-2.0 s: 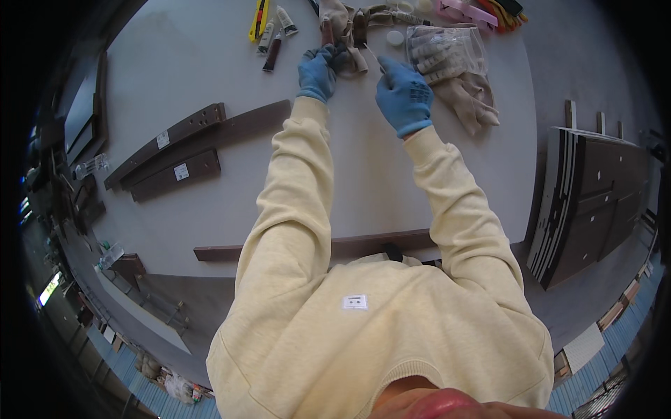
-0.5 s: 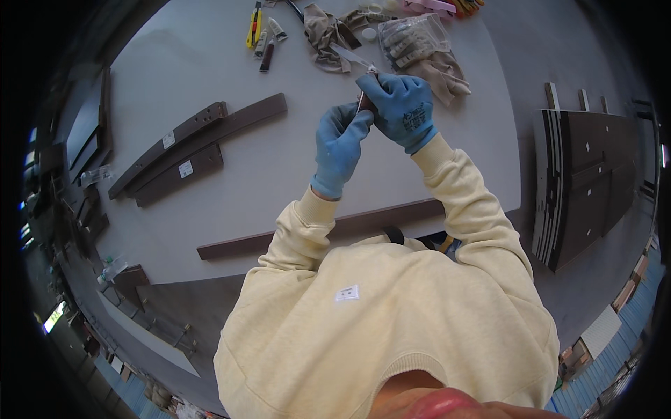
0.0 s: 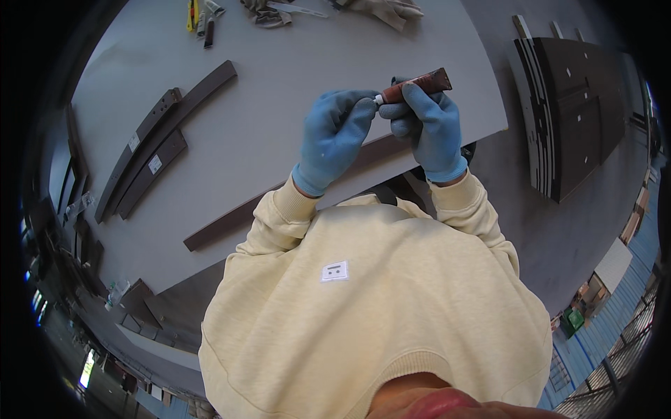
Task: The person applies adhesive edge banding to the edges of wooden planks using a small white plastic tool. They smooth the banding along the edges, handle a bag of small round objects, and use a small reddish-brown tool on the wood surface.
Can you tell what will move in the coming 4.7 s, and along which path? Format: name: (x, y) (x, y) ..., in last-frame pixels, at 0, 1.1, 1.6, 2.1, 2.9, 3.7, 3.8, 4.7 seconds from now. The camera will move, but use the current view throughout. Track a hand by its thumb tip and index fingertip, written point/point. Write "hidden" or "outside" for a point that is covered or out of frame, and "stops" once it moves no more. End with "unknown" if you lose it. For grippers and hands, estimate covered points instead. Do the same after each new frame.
reddish-brown filler tube: (416, 87) (471, 158) (466, 151) (473, 155) (447, 124) (251, 73) (266, 78) (325, 94)
small white tube cap: (379, 100) (455, 179) hidden hidden (314, 73) hidden hidden hidden
left hand: (369, 109)/(371, 98) (438, 176)/(444, 167) (450, 169)/(447, 162) (459, 178)/(455, 163) (316, 77)/(310, 73) (224, 88)/(236, 70) (217, 89)/(230, 72) (266, 61)/(258, 48)
right hand: (410, 82)/(388, 90) (474, 166)/(461, 169) (471, 158)/(460, 160) (477, 166)/(462, 166) (465, 129)/(446, 128) (266, 57)/(262, 63) (262, 50)/(261, 54) outside

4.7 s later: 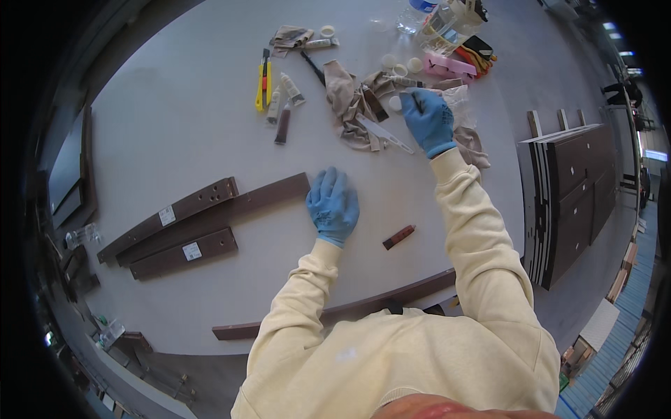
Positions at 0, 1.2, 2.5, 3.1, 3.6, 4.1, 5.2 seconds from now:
pink glasses case: (449, 67) (449, 67) (351, 171) (235, 128) stops
round-framed eyeglasses: hidden (432, 74) (358, 174) (398, 214) (452, 257) (467, 275) (486, 377)
left hand: (348, 190)/(344, 174) (345, 189)/(342, 176) (317, 173)/(306, 144) (332, 200)/(327, 170) (453, 298)/(472, 289) (469, 317)/(480, 317) outside
right hand: (408, 93)/(410, 95) (459, 75)/(455, 64) (388, 178)/(391, 173) (445, 241)/(452, 243) (482, 290)/(483, 287) (516, 302)/(499, 299) (545, 401)/(553, 396)

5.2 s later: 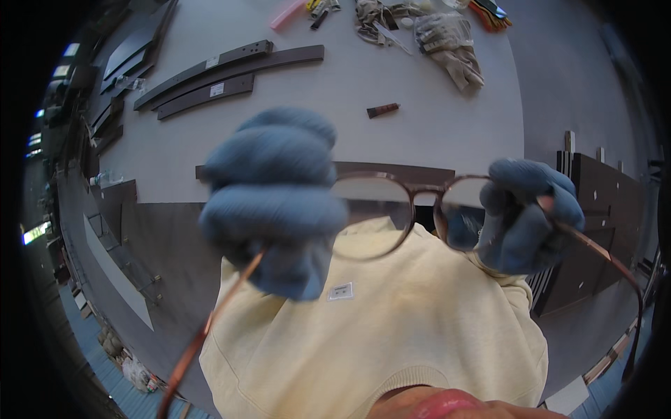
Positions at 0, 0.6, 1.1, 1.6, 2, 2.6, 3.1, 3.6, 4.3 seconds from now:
reddish-brown filler tube: (383, 109) (383, 109) (383, 109) (383, 109) (383, 109) (388, 112) (390, 119) (425, 178) (431, 194)
white plastic spatula: (393, 39) (393, 39) (393, 39) (393, 39) (393, 42) (448, 81) (479, 158) (479, 188) (466, 202)
left hand: (291, 215)/(313, 179) (232, 279)/(215, 235) (219, 37)/(205, 33) (322, 28)/(319, 24) (335, 27)/(324, 16) (388, 123)/(384, 103) (391, 121)/(394, 123) (423, 176)/(430, 178) (433, 198)/(442, 192)
right hand: (527, 216)/(539, 185) (553, 192)/(536, 124) (434, 44)/(430, 29) (402, 50)/(403, 43) (404, 50)/(405, 48) (443, 94)/(438, 87) (478, 167)/(476, 155) (480, 193)/(474, 182) (472, 208)/(468, 188)

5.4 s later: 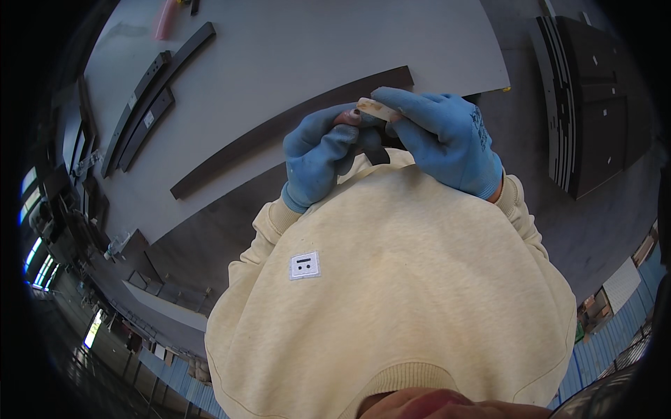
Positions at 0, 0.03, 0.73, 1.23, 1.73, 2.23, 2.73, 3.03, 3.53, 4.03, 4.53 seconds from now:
reddish-brown filler tube: (345, 119) (345, 120) (344, 117) (346, 113) (350, 106) (336, 83) (320, 4) (306, 9) (306, 9) hidden hidden
white plastic spatula: (384, 112) (383, 112) (381, 108) (382, 104) (383, 96) (389, 79) (411, 66) (446, 73) (439, 94) (401, 131) (376, 168)
long dark brown plank: (281, 125) (281, 125) (281, 125) (281, 125) (281, 125) (281, 125) (281, 125) (281, 125) (293, 125) (289, 139) (265, 183)
left hand: (338, 130)/(351, 112) (338, 131)/(351, 112) (340, 129)/(351, 111) (339, 125)/(352, 109) (340, 117)/(355, 100) (334, 92)/(344, 78) (320, 13)/outside (367, 73)/(346, 35) (361, 115)/(353, 78) (326, 161)/(329, 160) (291, 204)/(317, 190)
right hand: (394, 119)/(374, 92) (393, 119)/(373, 92) (396, 115)/(375, 93) (397, 109)/(376, 89) (395, 102)/(373, 81) (394, 88)/(373, 76) (413, 62)/(400, 61) (444, 62)/(435, 60) (441, 76)/(430, 74) (421, 99)/(399, 88) (383, 167)/(367, 158)

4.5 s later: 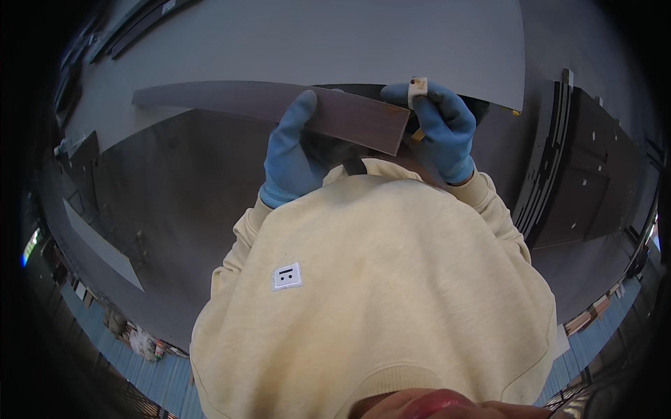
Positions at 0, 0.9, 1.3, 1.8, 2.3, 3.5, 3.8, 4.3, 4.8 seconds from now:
white plastic spatula: (417, 94) (387, 134) (386, 137) (397, 111) (398, 120) (391, 111) (423, 108) (386, 110) (377, 130)
long dark brown plank: (257, 100) (251, 122) (249, 125) (246, 125) (249, 113) (245, 104) (247, 102) (248, 110) (245, 120)
left hand: (304, 98)/(336, 100) (283, 131)/(308, 120) (276, 136)/(302, 124) (275, 134)/(302, 125) (291, 119)/(307, 109) (287, 106)/(296, 100) (275, 105)/(290, 95) (276, 113)/(300, 103) (269, 126)/(294, 115)
right hand: (416, 104)/(406, 87) (388, 139)/(373, 127) (396, 136)/(375, 132) (401, 132)/(397, 99) (397, 141)/(404, 110) (407, 115)/(399, 104) (434, 113)/(425, 99) (395, 121)/(390, 96) (387, 140)/(379, 117)

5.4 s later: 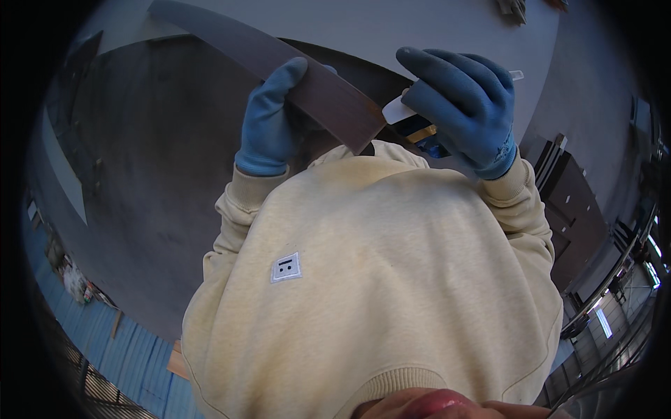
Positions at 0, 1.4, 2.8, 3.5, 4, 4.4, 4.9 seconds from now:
white plastic spatula: (402, 108) (399, 104) (385, 87) (368, 80) (364, 85) (378, 60) (364, 55)
long dark brown plank: (260, 52) (264, 39) (254, 44) (242, 38) (244, 38) (233, 32) (239, 29)
left hand: (294, 67)/(317, 63) (301, 53)/(321, 51) (293, 53)/(308, 56) (271, 42)/(296, 45) (270, 46)/(299, 48) (245, 44)/(278, 36) (264, 37)/(295, 37)
right hand: (404, 125)/(407, 88) (418, 108)/(407, 84) (394, 83)/(384, 82) (368, 92)/(359, 59) (363, 100)/(356, 66) (389, 65)/(378, 45) (389, 69)/(361, 29)

